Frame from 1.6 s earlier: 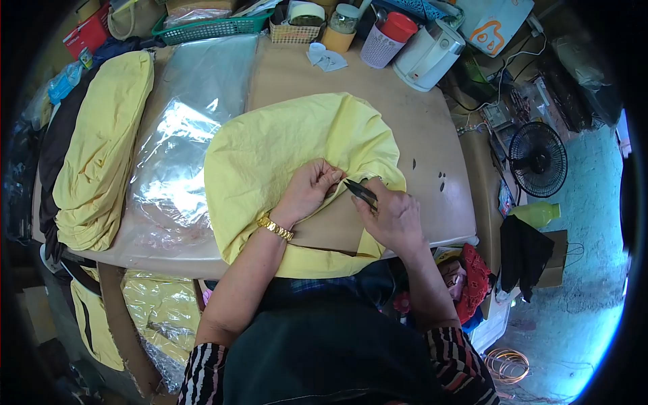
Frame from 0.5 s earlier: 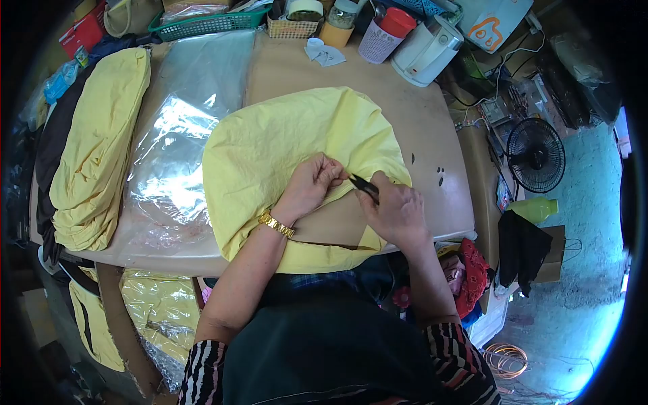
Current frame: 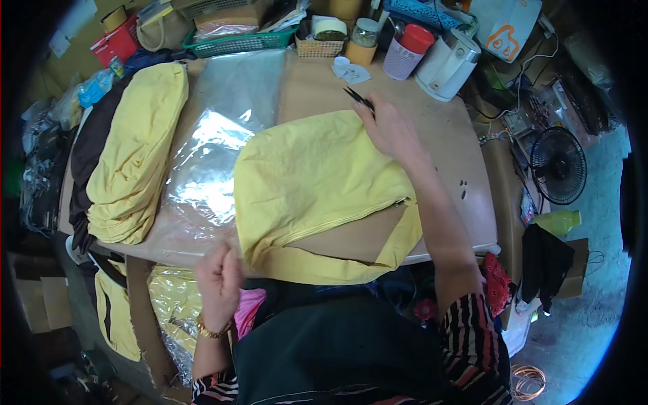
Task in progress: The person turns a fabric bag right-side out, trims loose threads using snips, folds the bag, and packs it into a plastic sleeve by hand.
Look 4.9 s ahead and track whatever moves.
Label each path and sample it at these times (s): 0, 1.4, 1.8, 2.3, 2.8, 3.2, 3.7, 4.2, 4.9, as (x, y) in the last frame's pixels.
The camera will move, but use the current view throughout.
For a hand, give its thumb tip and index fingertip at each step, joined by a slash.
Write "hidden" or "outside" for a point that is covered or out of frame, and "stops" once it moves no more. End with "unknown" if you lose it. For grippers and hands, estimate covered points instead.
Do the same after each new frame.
yellow fabric shoulder bag: (322, 177) (333, 174) (327, 170) (330, 171) (332, 164) (328, 164) stops
black thread snips: (360, 99) (314, 88) stops
left hand: (233, 253)/(231, 268) (254, 219)/(254, 216) (343, 250)/(345, 228) (340, 248)/(334, 247) (329, 285)/(335, 255) (325, 277)/(334, 254) (323, 277)/(334, 254) (323, 277)/(334, 254) (344, 271)/(346, 248)
right hand: (361, 106)/(371, 104) (376, 232)/(384, 235) (363, 241)/(378, 242) (363, 249)/(377, 248) (365, 263)/(373, 253) (365, 258)/(368, 250) stops

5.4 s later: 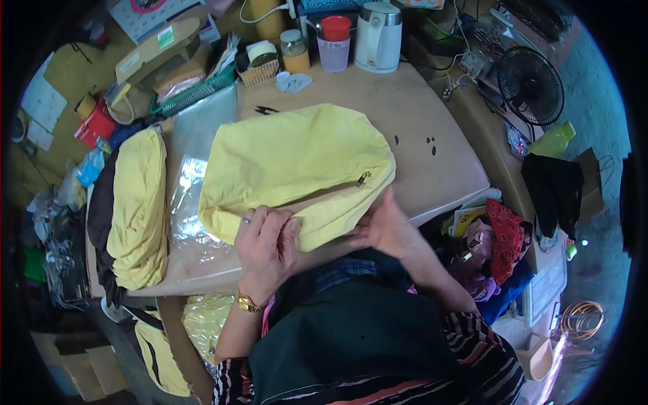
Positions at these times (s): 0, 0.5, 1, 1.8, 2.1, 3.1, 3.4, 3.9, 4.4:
yellow fabric shoulder bag: (297, 164) (295, 161) (306, 154) (305, 160) (300, 163) (299, 154) (290, 144) (283, 154) (310, 190)
left hand: (296, 219)/(289, 221) (339, 195)/(327, 199) (346, 187)/(324, 200) (325, 229)/(307, 224) (334, 239)/(325, 233) (300, 231)/(310, 214) (257, 192)/(275, 172) (245, 209)/(258, 201) (241, 215)/(227, 200)
right hand: (381, 188)/(352, 197) (347, 201)/(340, 202) (391, 178)/(375, 190) (375, 191)/(373, 199) (355, 187)/(368, 195) (345, 172)/(357, 172) (342, 184)/(355, 182) (333, 204)/(348, 203) (355, 120)/(351, 111)

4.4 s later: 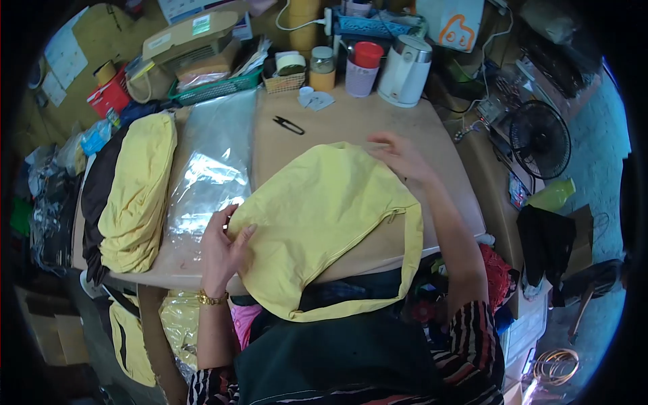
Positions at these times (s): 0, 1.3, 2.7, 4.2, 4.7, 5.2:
yellow fabric shoulder bag: (319, 213) (341, 132) (313, 186) (346, 188) (345, 219) (361, 220)
left hand: (247, 224)/(235, 207) (208, 207)/(220, 195) (243, 217)/(241, 213) (330, 148)/(327, 154) (372, 172)/(362, 170) (388, 175)/(375, 177)
right hand: (373, 152)/(371, 142) (454, 165)/(442, 160) (398, 196)/(401, 190) (424, 215)/(421, 222) (392, 204)/(383, 215) (387, 228)/(385, 233)

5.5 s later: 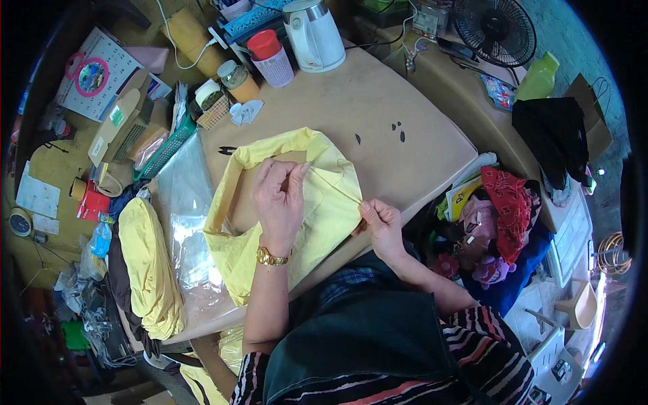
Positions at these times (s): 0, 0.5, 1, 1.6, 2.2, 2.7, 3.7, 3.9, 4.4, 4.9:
yellow fabric shoulder bag: (309, 218) (311, 224) (312, 213) (298, 220) (300, 205) (301, 215) (288, 226) (286, 228) (286, 224) (296, 229)
left hand: (302, 164)/(294, 169) (315, 172)/(308, 172) (266, 268)/(252, 255) (217, 242)/(226, 248) (248, 264)/(245, 261) (270, 274)/(270, 281) (217, 256)/(222, 263) (216, 257)/(222, 264) (213, 264)/(220, 267) (223, 248)/(211, 243)
right hand: (360, 205)/(358, 218) (359, 222)/(363, 219) (366, 171)/(379, 162) (371, 154)/(379, 166) (237, 226)/(246, 219) (225, 225)/(236, 223) (350, 149)/(359, 158) (346, 192)/(351, 190) (353, 179)/(350, 178) (350, 173)/(357, 175)

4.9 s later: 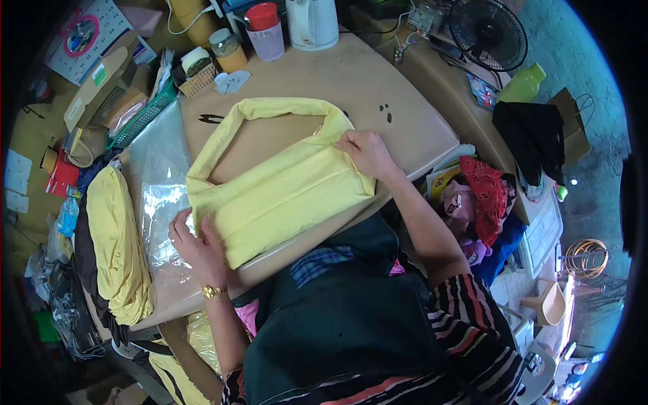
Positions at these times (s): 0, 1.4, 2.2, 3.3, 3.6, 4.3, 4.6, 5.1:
yellow fabric shoulder bag: (280, 197) (283, 177) (311, 184) (254, 201) (258, 200) (257, 207) (256, 209) (248, 209)
left hand: (201, 216)/(189, 210) (359, 182)/(359, 178) (353, 117)/(339, 118) (187, 240)/(192, 241) (189, 243)/(191, 247) (225, 263)/(226, 261) (211, 269)/(203, 274) (305, 160)/(289, 146)
right hand: (338, 145)/(344, 149) (357, 189)/(370, 177) (372, 176)/(375, 177) (336, 129)/(339, 133) (334, 137)/(336, 129) (331, 133)/(335, 138) (329, 163)/(344, 135) (346, 193)/(359, 191)

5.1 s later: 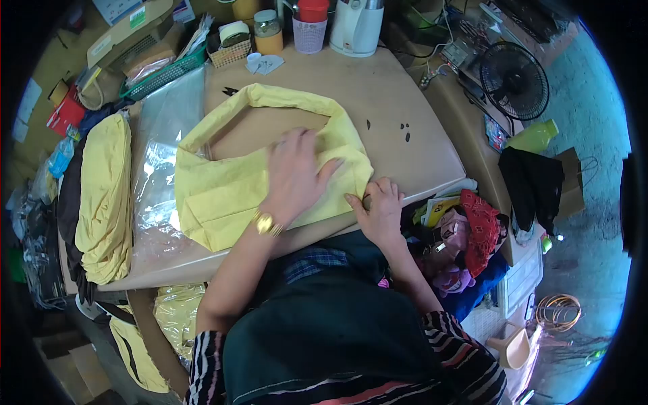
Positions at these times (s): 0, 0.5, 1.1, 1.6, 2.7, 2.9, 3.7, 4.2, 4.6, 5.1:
yellow fabric shoulder bag: (258, 190) (267, 177) (274, 184) (267, 186) (281, 192) (276, 195) (278, 191) (272, 179) (256, 188) (257, 195)
left hand: (330, 155)/(318, 138) (349, 164)/(334, 142) (213, 238)/(211, 231) (220, 250)/(207, 212) (283, 225)/(244, 184) (256, 205)/(218, 182) (210, 134)/(229, 139) (180, 168)/(197, 157) (186, 165)/(202, 150) (186, 167)/(206, 164)
right hand: (356, 197)/(368, 198) (383, 203)/(402, 179) (363, 177)/(362, 174) (363, 182)/(361, 153) (310, 197)/(315, 155) (312, 201)/(314, 159) (309, 95)/(290, 119) (380, 110)/(335, 109) (190, 146)/(198, 142) (182, 151)/(196, 148)

